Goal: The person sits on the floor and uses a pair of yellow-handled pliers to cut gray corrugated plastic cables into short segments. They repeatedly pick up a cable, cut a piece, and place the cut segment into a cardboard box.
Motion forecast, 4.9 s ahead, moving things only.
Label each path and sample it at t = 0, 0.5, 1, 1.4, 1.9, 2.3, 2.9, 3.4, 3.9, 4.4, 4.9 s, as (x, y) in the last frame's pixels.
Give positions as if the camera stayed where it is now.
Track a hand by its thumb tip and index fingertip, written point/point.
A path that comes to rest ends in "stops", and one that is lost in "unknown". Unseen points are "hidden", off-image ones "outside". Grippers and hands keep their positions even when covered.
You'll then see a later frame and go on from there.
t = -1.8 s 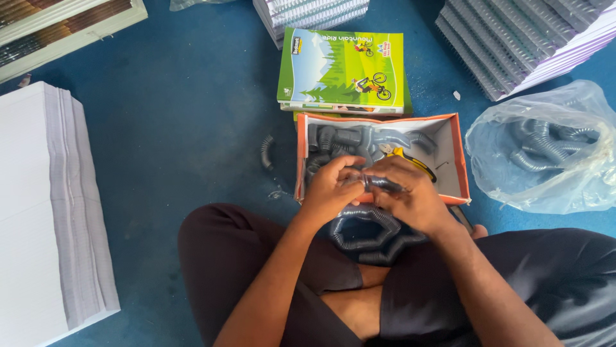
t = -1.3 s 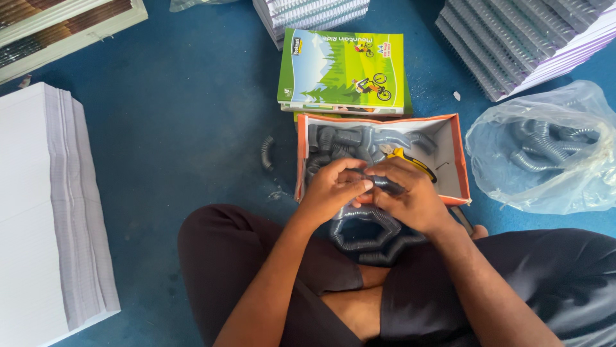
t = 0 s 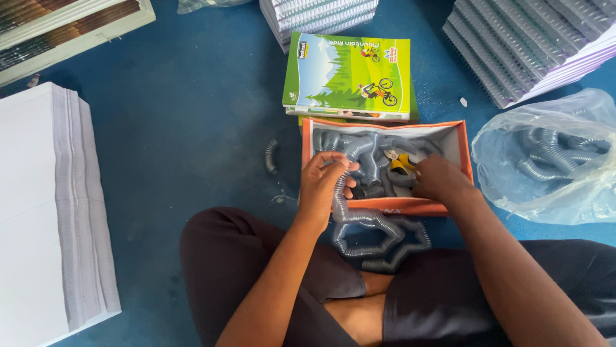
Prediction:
yellow-handled pliers: (403, 164) (409, 167) (401, 174) (392, 176) (389, 179) (388, 182) (408, 160) (413, 156) stops
left hand: (344, 162)/(345, 159) (343, 161)/(343, 158) (349, 164)/(349, 160) (352, 167)/(351, 161) (353, 169)/(353, 163) (357, 167)/(355, 163) (351, 164)/(351, 156) (333, 153)/(346, 148) (352, 160)/(361, 147) (372, 190)/(368, 174) (373, 182)/(366, 172)
right hand: (416, 190)/(418, 180) (421, 181)/(423, 169) (404, 193)/(414, 178) (394, 196)/(399, 179) (390, 197)/(396, 182) (388, 194)/(398, 185) (409, 186)/(420, 169) (395, 183)/(396, 164) (374, 200)/(371, 186) (388, 183)/(386, 187) (380, 201)/(378, 184)

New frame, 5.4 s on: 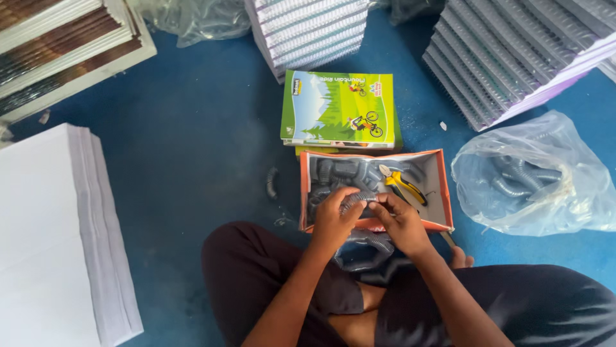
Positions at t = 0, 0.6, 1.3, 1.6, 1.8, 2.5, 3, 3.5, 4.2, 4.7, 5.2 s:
left hand: (362, 204)/(357, 194) (362, 206)/(357, 195) (363, 216)/(361, 203) (373, 217)/(363, 202) (371, 210)/(365, 199) (369, 212)/(363, 204) (363, 208)/(362, 203) (367, 209)/(361, 205) (365, 210)/(363, 208) (368, 213)/(366, 210) (363, 210)/(364, 212)
right hand: (373, 207)/(371, 204) (374, 206)/(371, 206) (373, 214)/(371, 212) (376, 211)/(372, 207) (377, 207)/(369, 205) (379, 205)/(372, 206) (378, 207)/(372, 208) (372, 213)/(370, 211) (374, 219)/(372, 213) (377, 211)/(374, 209) (373, 217)/(371, 208)

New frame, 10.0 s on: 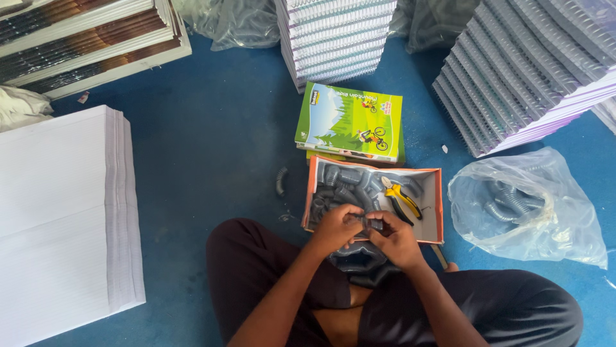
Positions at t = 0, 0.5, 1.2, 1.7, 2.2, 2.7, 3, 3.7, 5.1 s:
left hand: (364, 224)/(363, 213) (367, 227)/(363, 215) (363, 227)/(363, 211) (365, 227)/(365, 213) (366, 225)/(364, 211) (364, 225)/(364, 211) (364, 225)/(362, 211) (365, 216)/(367, 201) (366, 214)/(369, 202)
right hand: (368, 231)/(366, 216) (368, 233)/(365, 219) (367, 233)/(364, 215) (371, 230)/(369, 215) (368, 233)/(365, 215) (371, 229)/(370, 214) (370, 231)/(367, 213) (375, 218)/(374, 204) (376, 222)/(371, 203)

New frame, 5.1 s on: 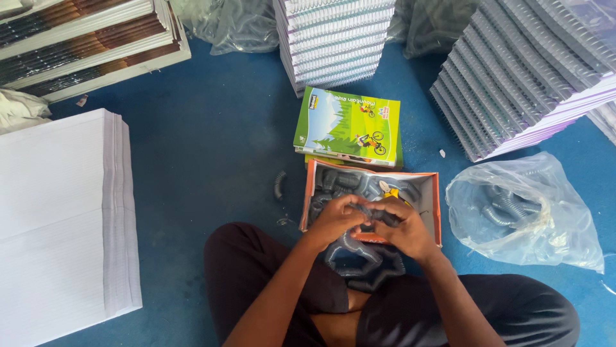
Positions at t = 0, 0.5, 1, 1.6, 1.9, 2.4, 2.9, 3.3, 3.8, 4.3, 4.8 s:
yellow-handled pliers: (394, 195) (394, 195) (394, 195) (394, 195) (394, 195) (394, 195) (394, 196) (394, 196) (392, 196) (388, 197) (373, 207)
left hand: (364, 218)/(367, 206) (369, 219)/(372, 210) (366, 214)/(369, 216) (372, 216)/(376, 213) (364, 220)/(370, 207) (372, 217)/(374, 211) (369, 211)/(374, 208) (345, 199)/(348, 197) (337, 196)/(339, 195) stops
right hand: (374, 226)/(369, 207) (375, 222)/(373, 207) (375, 223)/(371, 205) (378, 223)/(378, 206) (381, 219)/(379, 204) (373, 221)/(372, 209) (375, 211)/(375, 188) (392, 204)/(399, 194) (385, 213)/(397, 207) (386, 207)/(395, 200) (376, 222)/(378, 209)

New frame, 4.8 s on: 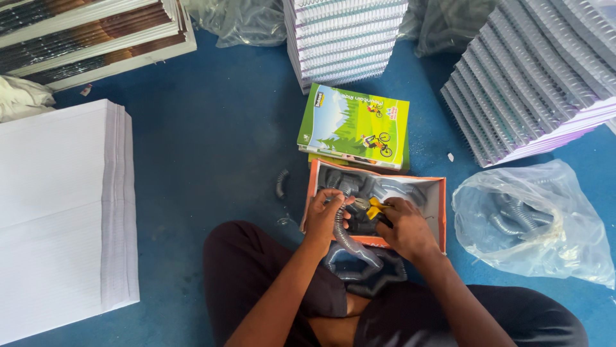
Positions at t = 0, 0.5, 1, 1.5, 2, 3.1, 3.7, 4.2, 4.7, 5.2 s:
yellow-handled pliers: (376, 210) (373, 211) (377, 212) (402, 204) stops
left hand: (341, 198)/(342, 197) (346, 200)/(347, 197) (342, 195)/(343, 194) (341, 192)/(344, 188) (335, 176)/(349, 179) (381, 209)/(385, 198) (374, 214)/(371, 199) (376, 220)/(378, 212) (375, 223)/(375, 216) (378, 225)/(376, 215)
right hand: (379, 225)/(382, 211) (376, 224)/(380, 212) (378, 223)/(385, 214) (396, 217)/(405, 212) (377, 235)/(371, 210) (369, 224)/(373, 210) (384, 212)/(381, 208) (386, 223)/(382, 218) (394, 219)/(388, 216) (391, 220)/(386, 220)

